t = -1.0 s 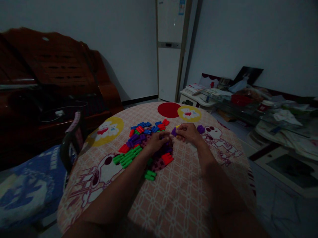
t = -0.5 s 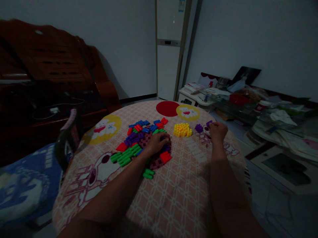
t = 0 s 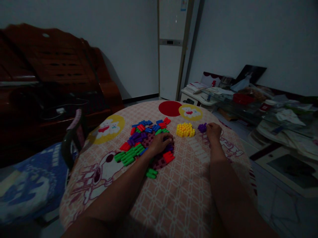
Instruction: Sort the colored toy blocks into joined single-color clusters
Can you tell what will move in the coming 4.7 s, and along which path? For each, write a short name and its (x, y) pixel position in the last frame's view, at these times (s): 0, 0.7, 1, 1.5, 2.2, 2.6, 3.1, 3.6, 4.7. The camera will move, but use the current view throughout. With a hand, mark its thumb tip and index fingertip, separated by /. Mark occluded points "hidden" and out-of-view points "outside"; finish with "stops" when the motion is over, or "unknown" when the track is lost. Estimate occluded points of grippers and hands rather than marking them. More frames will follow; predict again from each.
purple toy block: hidden (167, 135) (170, 136) (211, 125) (208, 130) hidden hidden hidden hidden
purple toy block: hidden hidden hidden hidden hidden (171, 139) (171, 133) (214, 121) (206, 127)
left hand: (171, 140)/(174, 139) (165, 133)/(169, 130) (167, 132)/(171, 130) (170, 134)/(171, 132) (170, 142)/(170, 141) (171, 143)/(171, 141) (173, 137)/(171, 133) (171, 136)/(173, 133) (141, 132)/(141, 131)
right hand: (207, 125)/(206, 127) (167, 138)/(167, 137) (169, 139)/(169, 136) (207, 128)/(209, 127) (208, 127)/(208, 122) (182, 132)/(181, 130) (173, 133)/(174, 134) (216, 122)/(214, 122) (211, 121)/(209, 122)

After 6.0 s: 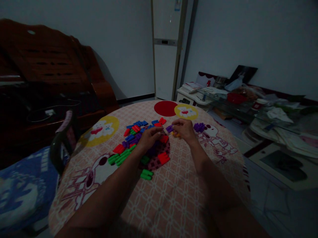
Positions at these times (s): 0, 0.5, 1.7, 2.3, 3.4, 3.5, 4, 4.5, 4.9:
purple toy block: (169, 129) (208, 127) (206, 128) hidden hidden hidden hidden hidden hidden
purple toy block: hidden hidden hidden (162, 131) (208, 128) (208, 128) hidden hidden hidden
left hand: (162, 133)/(164, 130) (158, 131)/(158, 130) (154, 134)/(156, 132) (159, 133)/(160, 130) (162, 133)/(162, 131) (161, 133)/(161, 131) (156, 132)/(156, 130) (159, 143)/(158, 140) (164, 137)/(163, 133)
right hand: (174, 126)/(173, 125) (213, 126)/(210, 124) (210, 125)/(208, 123) (175, 128)/(173, 128) (210, 131)/(207, 126) (209, 132)/(206, 127) (210, 130)/(208, 124) (193, 123)/(189, 120) (166, 139)/(164, 139)

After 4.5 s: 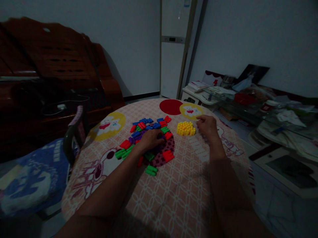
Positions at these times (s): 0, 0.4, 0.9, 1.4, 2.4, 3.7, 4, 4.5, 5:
purple toy block: hidden (167, 132) (170, 131) (182, 131) hidden hidden hidden hidden hidden
purple toy block: hidden hidden hidden hidden hidden (171, 141) (172, 134) (201, 127) (202, 126)
left hand: (163, 140)/(163, 137) (169, 135)/(168, 131) (170, 135)/(168, 131) (171, 134)/(169, 130) (155, 132)/(155, 133) (170, 142)/(170, 139) (172, 138)/(169, 134) (171, 135)/(170, 133) (169, 133)/(168, 132)
right hand: (198, 122)/(194, 119) (171, 137)/(169, 137) (173, 133)/(170, 130) (183, 131)/(182, 132) unknown

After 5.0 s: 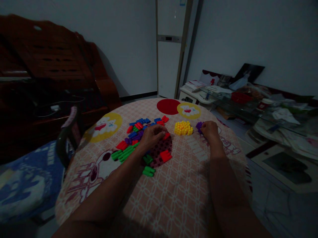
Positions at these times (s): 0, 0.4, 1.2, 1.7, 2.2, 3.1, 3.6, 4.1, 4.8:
purple toy block: hidden hidden (155, 128) (170, 125) (198, 125) (197, 126) hidden hidden hidden
left hand: (166, 133)/(165, 132) (133, 124)/(133, 124) (155, 129)/(153, 127) (165, 132)/(162, 129) (165, 131)/(163, 130) (162, 130)/(161, 129) (162, 129)/(160, 128) (161, 129)/(160, 128) (133, 125)/(134, 125)
right hand: (204, 129)/(201, 129) (204, 123)/(202, 122) (166, 133)/(165, 133) (172, 125)/(174, 124) (200, 123)/(200, 121) (198, 124)/(198, 123) (218, 120)/(214, 120) (211, 118)/(206, 121) (211, 120)/(210, 120)

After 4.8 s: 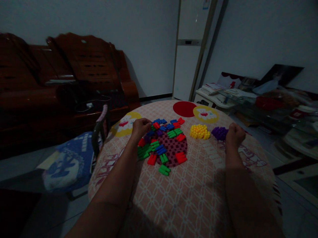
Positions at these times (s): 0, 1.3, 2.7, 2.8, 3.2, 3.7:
purple toy block: hidden (188, 135) (228, 133) (228, 133) hidden hidden
purple toy block: (148, 138) (148, 138) hidden hidden (157, 126) (181, 131)
left hand: (152, 124)/(152, 124) (183, 138)/(184, 127) (152, 136)/(151, 136) (149, 138)/(149, 137) (159, 130)/(158, 129) (179, 130)/(176, 129)
right hand: (232, 125)/(229, 125) (188, 132)/(189, 135) (229, 128)/(229, 130) (228, 128)/(228, 131) (215, 127)/(216, 129) (180, 135)/(179, 130)

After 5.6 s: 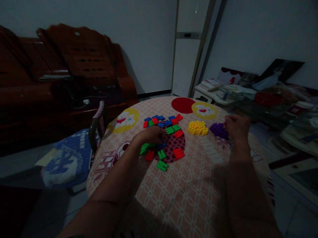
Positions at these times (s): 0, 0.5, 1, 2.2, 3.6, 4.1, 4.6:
blue toy block: (160, 145) (175, 130) (202, 121) (213, 138) (239, 143) stops
bunch of blue toy blocks: hidden (164, 121) (164, 121) (164, 121) (170, 122) (162, 142) (159, 142)
left hand: (161, 143)/(162, 141) (176, 127)/(171, 128) (160, 119)/(158, 119) (156, 126)/(156, 125) (172, 125)/(170, 122) (165, 135)/(169, 134) (170, 126)/(168, 127)
right hand: (225, 119)/(222, 118) (173, 134)/(171, 128) (204, 121)/(201, 118) (214, 142)/(212, 134) (236, 144)/(239, 144) (235, 145)/(238, 144) (240, 148)/(243, 143)

